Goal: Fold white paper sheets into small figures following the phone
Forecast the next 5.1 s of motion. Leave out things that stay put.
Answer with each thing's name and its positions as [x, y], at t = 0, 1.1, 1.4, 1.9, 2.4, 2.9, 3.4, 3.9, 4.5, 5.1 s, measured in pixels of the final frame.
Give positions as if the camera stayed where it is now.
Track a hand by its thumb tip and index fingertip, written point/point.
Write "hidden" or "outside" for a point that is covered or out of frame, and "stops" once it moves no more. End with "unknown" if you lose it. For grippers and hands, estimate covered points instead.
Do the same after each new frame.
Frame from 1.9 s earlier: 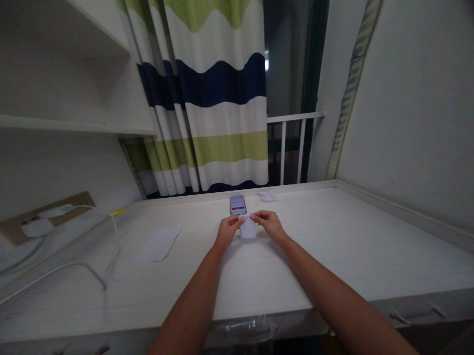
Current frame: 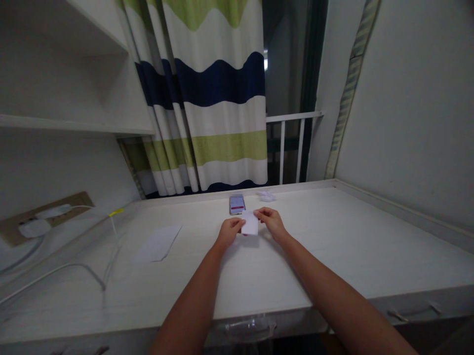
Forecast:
folded white paper sheet: [250, 223] [253, 220] [249, 217] [249, 217] [251, 222] [249, 223] [248, 224] [246, 227] [245, 229] [245, 231]
left hand: [248, 221]/[247, 226] [250, 225]/[248, 228] [247, 222]/[244, 227] [248, 223]/[246, 225] [250, 225]/[248, 221] [250, 224]/[248, 222] [246, 220]/[245, 216] [247, 225]/[245, 219] [243, 221]/[242, 218] [241, 222]/[242, 220]
right hand: [255, 213]/[256, 215] [259, 210]/[259, 212] [254, 213]/[254, 214] [253, 214]/[252, 210] [250, 219]/[251, 212] [250, 218]/[252, 214] [253, 220]/[254, 214] [250, 223]/[251, 216] [248, 225]/[250, 225] [247, 226]/[248, 227]

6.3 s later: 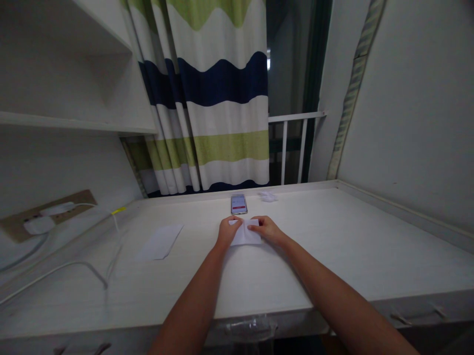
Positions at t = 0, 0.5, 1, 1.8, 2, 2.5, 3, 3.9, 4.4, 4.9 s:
folded white paper sheet: [245, 233] [245, 233] [246, 231] [245, 232] [244, 232] [243, 233] [241, 234] [240, 230] [245, 224] [246, 223]
left hand: [242, 220]/[242, 222] [242, 220]/[241, 223] [242, 220]/[242, 221] [242, 219]/[242, 220] [240, 218]/[240, 220] [240, 218]/[239, 221] [240, 217]/[240, 221] [242, 216]/[241, 217] [247, 219]/[245, 215] [250, 226]/[248, 218]
right hand: [247, 228]/[249, 229] [247, 228]/[249, 230] [248, 226]/[249, 227] [249, 221]/[247, 221] [249, 222]/[245, 218] [248, 223]/[243, 220] [249, 227]/[240, 222] [247, 227]/[244, 216] [248, 223]/[254, 222] [250, 221]/[253, 220]

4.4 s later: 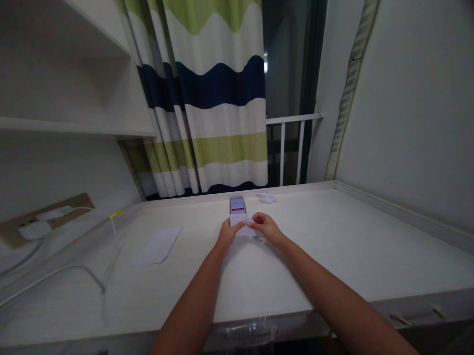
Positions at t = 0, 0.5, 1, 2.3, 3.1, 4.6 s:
left hand: [246, 221]/[244, 216] [249, 227]/[247, 220] [250, 231]/[249, 223] [248, 231]/[248, 223] [246, 229]/[246, 221] [241, 223]/[238, 218]

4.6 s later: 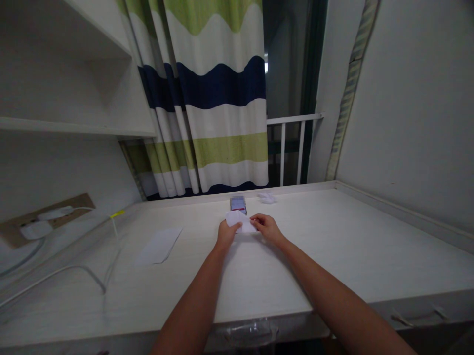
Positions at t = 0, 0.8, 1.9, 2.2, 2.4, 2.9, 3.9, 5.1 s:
folded white paper sheet: [242, 222] [251, 231] [252, 233] [250, 234] [250, 234] [251, 236] [252, 239] [253, 240]
left hand: [241, 224]/[238, 219] [250, 227]/[250, 217] [247, 219]/[251, 220] [246, 220]/[250, 220] [247, 220]/[254, 222] [251, 224]/[257, 229] [251, 229]/[251, 237] [255, 232]/[250, 241]

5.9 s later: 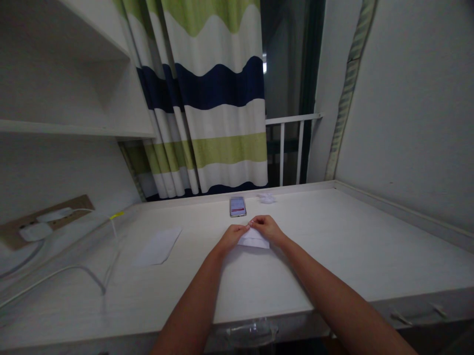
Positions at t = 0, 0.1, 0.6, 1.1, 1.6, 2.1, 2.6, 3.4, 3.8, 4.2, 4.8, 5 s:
folded white paper sheet: [253, 239] [253, 239] [254, 234] [255, 232] [255, 232] [256, 237] [256, 240] [243, 220] [243, 220] [245, 223] [243, 232] [246, 230]
left hand: [251, 226]/[249, 237] [251, 227]/[249, 237] [250, 226]/[251, 235] [248, 223]/[251, 231] [248, 224]/[249, 231] [252, 230]/[254, 224] [254, 237]/[256, 233] [239, 219]/[239, 217] [239, 219]/[239, 218] [242, 221]/[242, 220] [246, 224]/[247, 225] [246, 222]/[249, 225]
right hand: [249, 224]/[249, 228] [248, 224]/[249, 228] [251, 221]/[254, 225] [254, 218]/[256, 223] [254, 217]/[257, 222] [251, 222]/[253, 226] [250, 223]/[252, 228] [252, 222]/[250, 214] [253, 222]/[250, 214] [253, 226]/[250, 217] [247, 230]/[245, 228] [249, 224]/[247, 227]

